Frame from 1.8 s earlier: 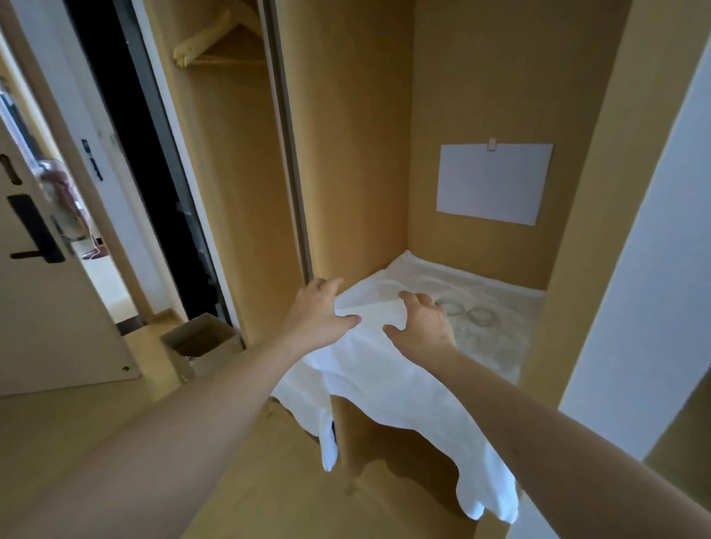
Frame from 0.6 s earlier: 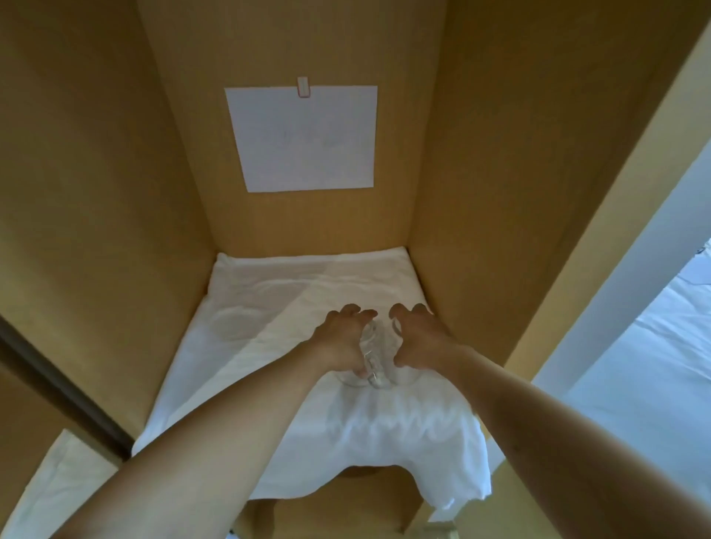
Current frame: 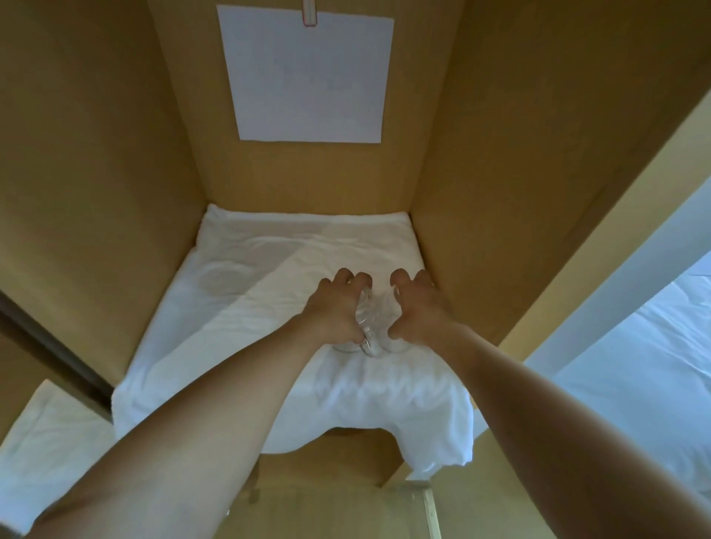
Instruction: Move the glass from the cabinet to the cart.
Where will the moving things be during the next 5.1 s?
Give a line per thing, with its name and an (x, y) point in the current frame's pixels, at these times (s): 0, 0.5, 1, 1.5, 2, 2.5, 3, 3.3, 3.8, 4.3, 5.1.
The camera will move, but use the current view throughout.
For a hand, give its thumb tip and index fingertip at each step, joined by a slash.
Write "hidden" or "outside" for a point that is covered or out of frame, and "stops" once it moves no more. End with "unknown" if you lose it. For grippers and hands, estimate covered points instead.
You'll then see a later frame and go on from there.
dimpled glass mug: (353, 325) (319, 295) (288, 184) outside outside outside outside outside hidden hidden hidden
tall smooth glass tumbler: (392, 319) (416, 308) (447, 171) outside outside hidden hidden hidden hidden hidden hidden
left hand: (364, 341)/(369, 287) (351, 302)/(294, 268) (268, 138)/(291, 164) outside unknown
right hand: (395, 331)/(392, 285) (401, 333)/(418, 285) (413, 229)/(496, 162) outside unknown

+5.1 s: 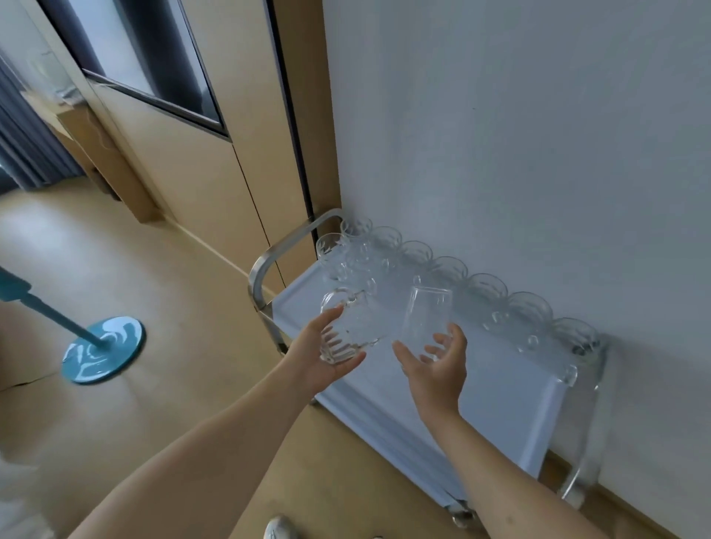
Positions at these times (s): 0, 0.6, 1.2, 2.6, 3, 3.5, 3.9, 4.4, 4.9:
dimpled glass mug: (351, 325) (354, 307) (365, 318) (387, 337) (402, 315) (405, 322) (400, 314) (400, 305) (396, 290)
tall smooth glass tumbler: (427, 322) (414, 304) (412, 304) (443, 318) (447, 312) (448, 321) (455, 319) (462, 324) (463, 321)
left hand: (347, 311)/(351, 324) (347, 281)/(339, 304) (354, 296)/(351, 302) (379, 322)/(376, 321) (385, 302)/(382, 313) (379, 331)/(372, 339) (374, 319)/(395, 284) (386, 307)/(418, 289) (385, 293)/(415, 274)
right hand: (397, 340)/(444, 320) (383, 313)/(432, 307) (381, 310)/(428, 309) (411, 320)/(456, 325) (414, 315)/(460, 319) (415, 323)/(460, 327) (422, 321)/(470, 328) (431, 325)/(479, 332) (431, 323)/(477, 329)

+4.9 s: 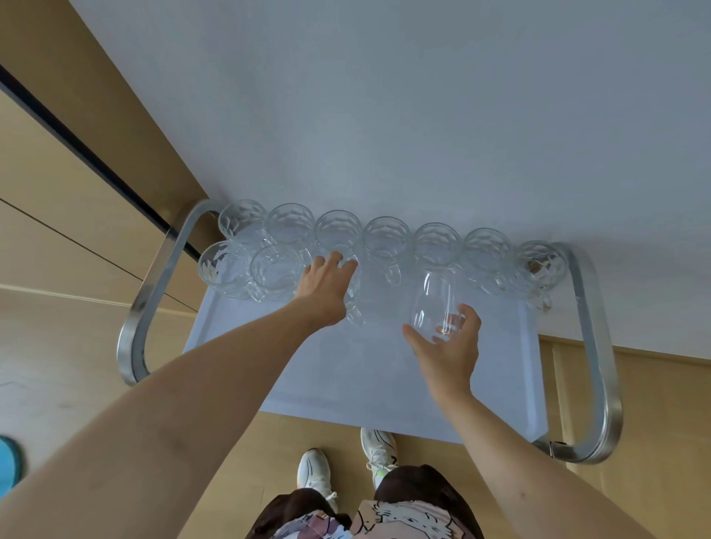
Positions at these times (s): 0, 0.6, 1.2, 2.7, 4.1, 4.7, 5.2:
tall smooth glass tumbler: (438, 303) (426, 297) (410, 303) (331, 493) (314, 338) (300, 307) (298, 304)
left hand: (329, 302)/(352, 259) (325, 296)/(345, 255) (335, 292)/(330, 247) (262, 490)/(259, 452) (291, 348)/(287, 333) (294, 349)/(289, 341) (293, 349)/(288, 340)
right hand: (405, 324)/(455, 304) (394, 318)/(444, 296) (370, 326)/(430, 301) (296, 532)/(347, 483) (296, 352)/(323, 332) (284, 320)/(308, 299) (281, 319)/(306, 296)

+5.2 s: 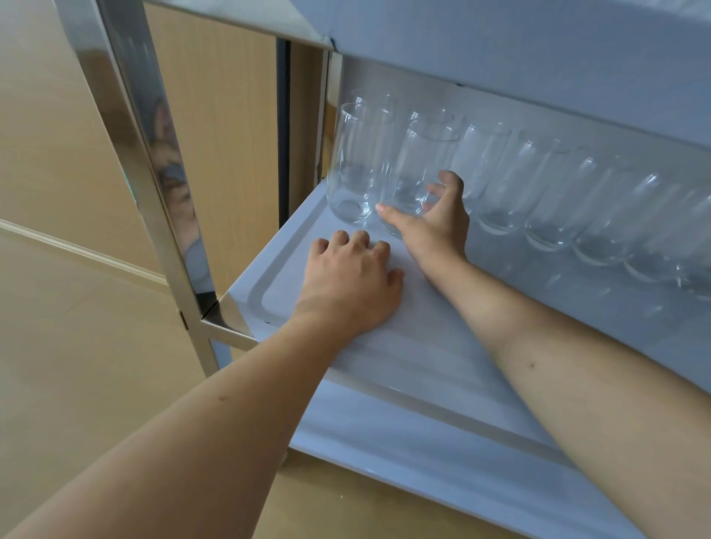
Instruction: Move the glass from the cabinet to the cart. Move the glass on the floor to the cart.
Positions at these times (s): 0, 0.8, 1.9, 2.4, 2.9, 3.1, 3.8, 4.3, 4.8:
left hand: (394, 265)/(375, 260) (391, 294)/(370, 284) unknown
right hand: (378, 204)/(435, 175) (438, 320)/(464, 295) unknown

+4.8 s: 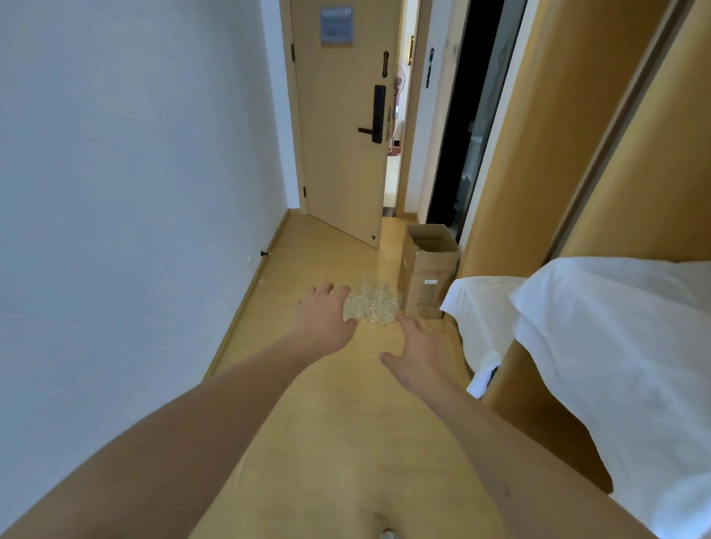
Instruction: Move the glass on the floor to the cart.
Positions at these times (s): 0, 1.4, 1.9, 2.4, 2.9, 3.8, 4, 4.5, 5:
dimpled glass mug: hidden (344, 312) (344, 312) (344, 312) (344, 312) (344, 312) (344, 312) (342, 311) (336, 300)
left hand: (353, 317)/(346, 286) (343, 222)/(338, 215) (344, 217)/(339, 213) (356, 223)/(349, 222) (351, 264)/(344, 264) (357, 308)/(357, 312) (356, 307)/(358, 309) (353, 310)/(354, 310) (339, 297)/(341, 300)
right hand: (380, 349)/(398, 311) (363, 236)/(374, 228) (365, 227)/(372, 223) (375, 231)/(379, 231) (366, 272)/(369, 274) (360, 312)/(360, 312) (358, 311)/(357, 313) (356, 311)/(354, 313) (352, 301)/(354, 303)

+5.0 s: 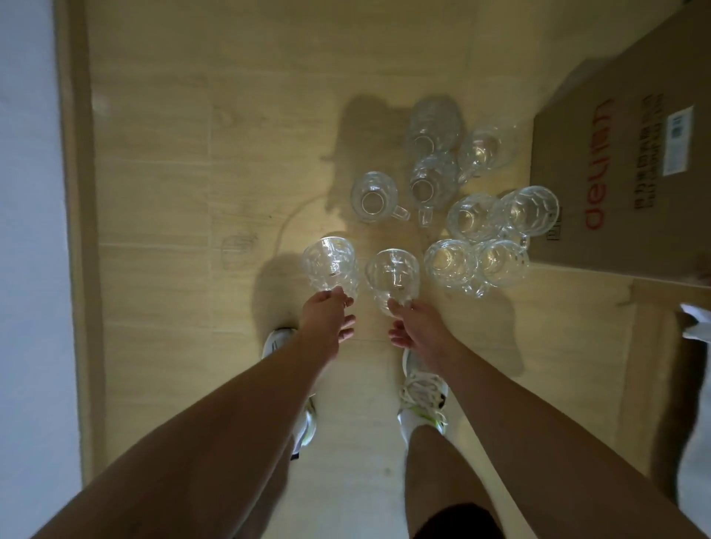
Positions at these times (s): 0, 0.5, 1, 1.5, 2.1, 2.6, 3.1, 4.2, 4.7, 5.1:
dimpled glass mug: (331, 264) (233, 160) hidden hidden hidden hidden hidden hidden hidden hidden
dimpled glass mug: (392, 277) (444, 205) hidden hidden hidden hidden hidden hidden hidden hidden
left hand: (340, 288)/(348, 295) (193, 184)/(211, 231) unknown
right hand: (386, 301)/(391, 308) (405, 306)/(466, 325) unknown

